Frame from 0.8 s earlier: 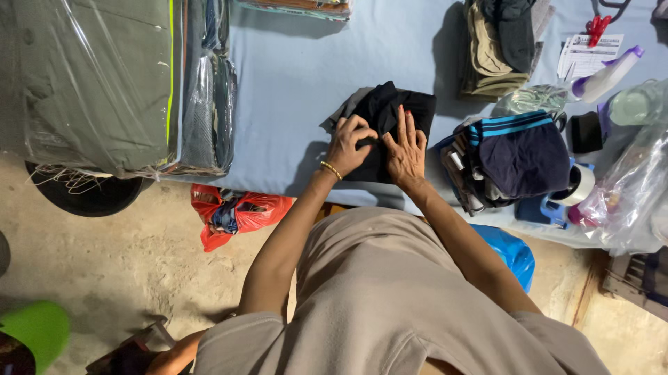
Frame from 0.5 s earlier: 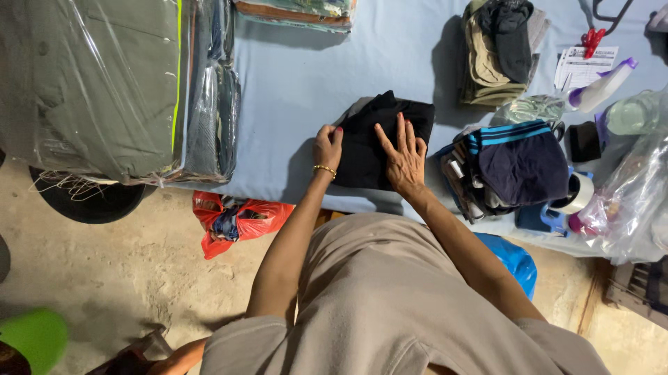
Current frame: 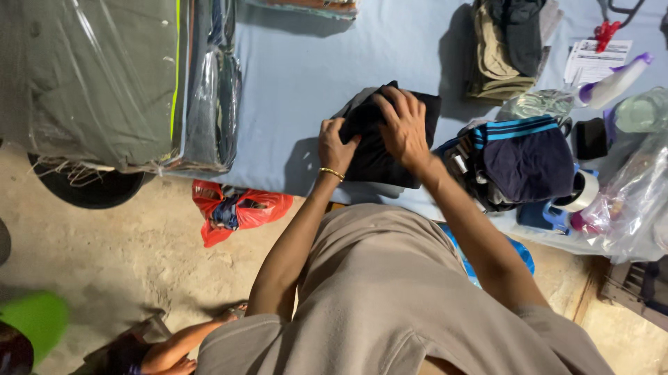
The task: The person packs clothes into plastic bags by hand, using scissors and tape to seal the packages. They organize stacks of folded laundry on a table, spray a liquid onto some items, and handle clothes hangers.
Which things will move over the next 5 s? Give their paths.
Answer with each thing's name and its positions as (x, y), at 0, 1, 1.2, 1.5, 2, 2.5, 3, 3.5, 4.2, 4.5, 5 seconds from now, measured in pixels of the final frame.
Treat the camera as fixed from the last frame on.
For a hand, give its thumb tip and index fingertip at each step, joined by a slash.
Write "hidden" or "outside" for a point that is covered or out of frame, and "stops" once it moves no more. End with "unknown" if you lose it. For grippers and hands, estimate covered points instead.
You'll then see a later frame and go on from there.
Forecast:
stack of folded underwear with black top piece: (386, 135) (387, 130) (386, 127) (393, 122) (390, 120) (389, 119) (393, 114) (386, 119) (390, 113) stops
left hand: (358, 135)/(345, 121) (348, 146)/(337, 140) (347, 146)/(336, 139) (393, 163)/(392, 153) (359, 145)/(344, 130) (361, 118)/(356, 95) (358, 113)/(364, 90) (401, 112)/(406, 91) (367, 166)/(379, 135) (381, 167)/(381, 133) (371, 121)/(386, 93)
right hand: (382, 125)/(377, 99) (390, 129)/(387, 100) (385, 118)/(388, 95) (379, 127)/(387, 113) (394, 104)/(396, 92) (427, 105)/(440, 92) (415, 118)/(425, 90) (402, 136)/(415, 111) (422, 125)/(430, 105) (420, 128)/(431, 102) (427, 126)/(425, 117)

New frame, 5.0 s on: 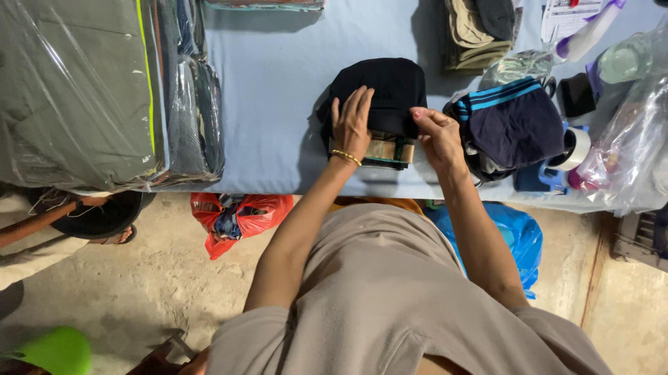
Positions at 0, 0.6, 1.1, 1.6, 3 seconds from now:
stack of folded underwear with black top piece: (376, 108) (375, 110) (375, 114) (371, 118) (386, 120)
stack of underwear with navy blue-striped top piece: (508, 127) (508, 127) (508, 127) (508, 127) (528, 142)
left hand: (360, 119)/(370, 89) (366, 163)/(362, 140) (370, 80)/(359, 65) (354, 81)/(343, 74) (470, 160)/(465, 133)
right hand: (416, 116)/(413, 107) (400, 130)/(407, 105) (398, 114)/(413, 81) (410, 97)/(409, 89) (559, 142)/(581, 135)

